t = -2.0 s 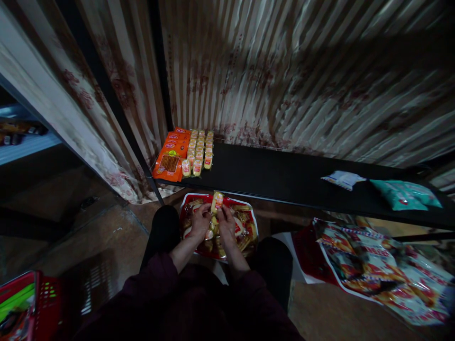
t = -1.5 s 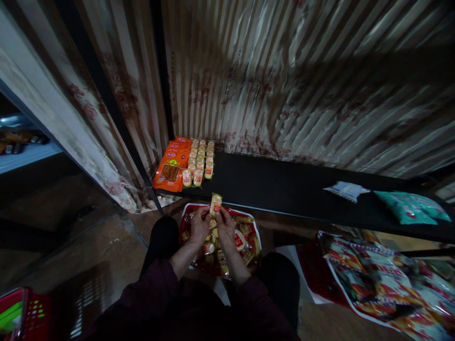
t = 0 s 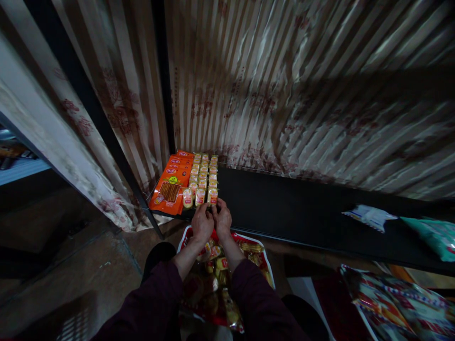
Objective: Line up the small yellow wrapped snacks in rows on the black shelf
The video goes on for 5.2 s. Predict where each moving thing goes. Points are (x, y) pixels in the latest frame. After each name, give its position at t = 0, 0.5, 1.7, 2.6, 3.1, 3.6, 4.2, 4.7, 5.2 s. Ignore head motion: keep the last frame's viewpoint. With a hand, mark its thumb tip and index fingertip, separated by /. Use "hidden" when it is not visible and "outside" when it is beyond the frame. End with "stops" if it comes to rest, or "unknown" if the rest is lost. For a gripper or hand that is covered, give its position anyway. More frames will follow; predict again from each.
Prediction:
left hand: (207, 214)/(211, 204) (207, 216)/(213, 205) (208, 219)/(214, 207) (205, 263)/(209, 255) (199, 271)/(202, 260) (206, 303)/(209, 285) (209, 314)/(211, 284) (207, 285)/(207, 265) (211, 304)/(209, 275)
right hand: (214, 206)/(216, 199) (213, 206)/(214, 200) (214, 205)/(217, 199) (212, 259)/(207, 251) (212, 276)/(206, 263) (218, 287)/(211, 278) (223, 305)/(218, 299) unknown

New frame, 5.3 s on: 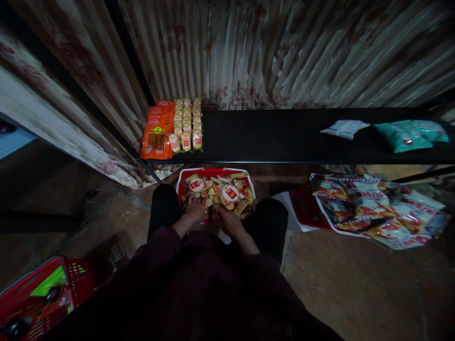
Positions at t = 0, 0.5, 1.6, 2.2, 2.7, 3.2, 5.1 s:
small yellow wrapped snack: hidden (203, 194) (206, 192) (214, 190) (215, 187) (217, 186) (214, 190)
left hand: (208, 215)/(207, 200) (205, 198)/(204, 190) (206, 188)/(204, 188) (215, 192)/(213, 188) stops
right hand: (218, 215)/(215, 209) (211, 208)/(209, 200) (214, 205)/(214, 195) (219, 197)/(220, 192) (219, 194)/(220, 187) (219, 194)/(221, 186) (219, 198)/(215, 190)

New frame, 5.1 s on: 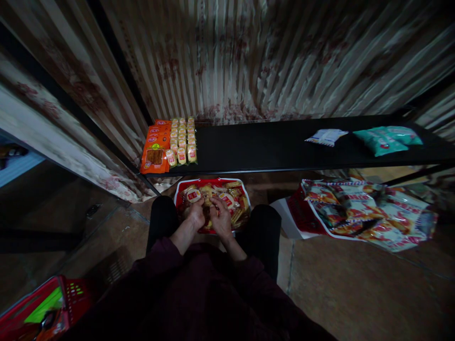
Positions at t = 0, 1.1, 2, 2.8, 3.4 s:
small yellow wrapped snack: (208, 200) (211, 198) (217, 194) (210, 163) (207, 155)
right hand: (213, 207)/(209, 200) (213, 206)/(214, 198) (219, 202)/(220, 196) (212, 171)/(214, 165) (209, 162)/(210, 159)

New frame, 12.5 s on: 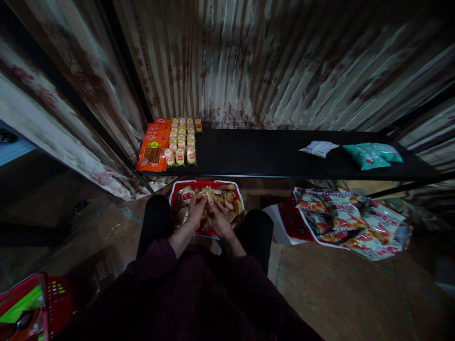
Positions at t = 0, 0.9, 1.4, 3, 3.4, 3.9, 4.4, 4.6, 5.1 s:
small yellow wrapped snack: (209, 196) (208, 197) (210, 196) (210, 196) (212, 198) (213, 195) (211, 187) (209, 183) (211, 166)
right hand: (211, 204)/(211, 199) (211, 202)/(213, 196) (211, 205)/(215, 195) (211, 205)/(214, 196) (212, 204)/(214, 200) (214, 202)/(215, 200) (212, 195)/(213, 191) (212, 190)/(213, 187) (211, 171)/(212, 170)

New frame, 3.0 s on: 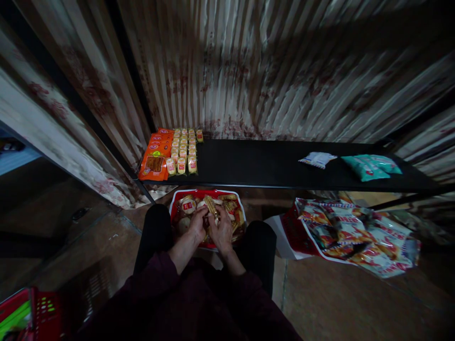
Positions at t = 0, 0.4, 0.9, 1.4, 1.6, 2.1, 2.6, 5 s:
small yellow wrapped snack: (211, 207) (213, 208) (214, 205) (212, 197) (210, 193) (212, 176) (213, 165) (203, 140)
left hand: (210, 211)/(207, 209) (210, 211)/(209, 208) (209, 211)/(210, 205) (207, 206)/(209, 197) (207, 203)/(208, 194) (207, 185)/(208, 180) (207, 174)/(208, 169) (210, 144)/(208, 141)
right hand: (212, 215)/(215, 207) (213, 215)/(215, 210) (216, 212)/(216, 210) (213, 205)/(214, 201) (213, 200)/(214, 196) (212, 181)/(213, 180) (213, 171)/(214, 168) (210, 145)/(209, 142)

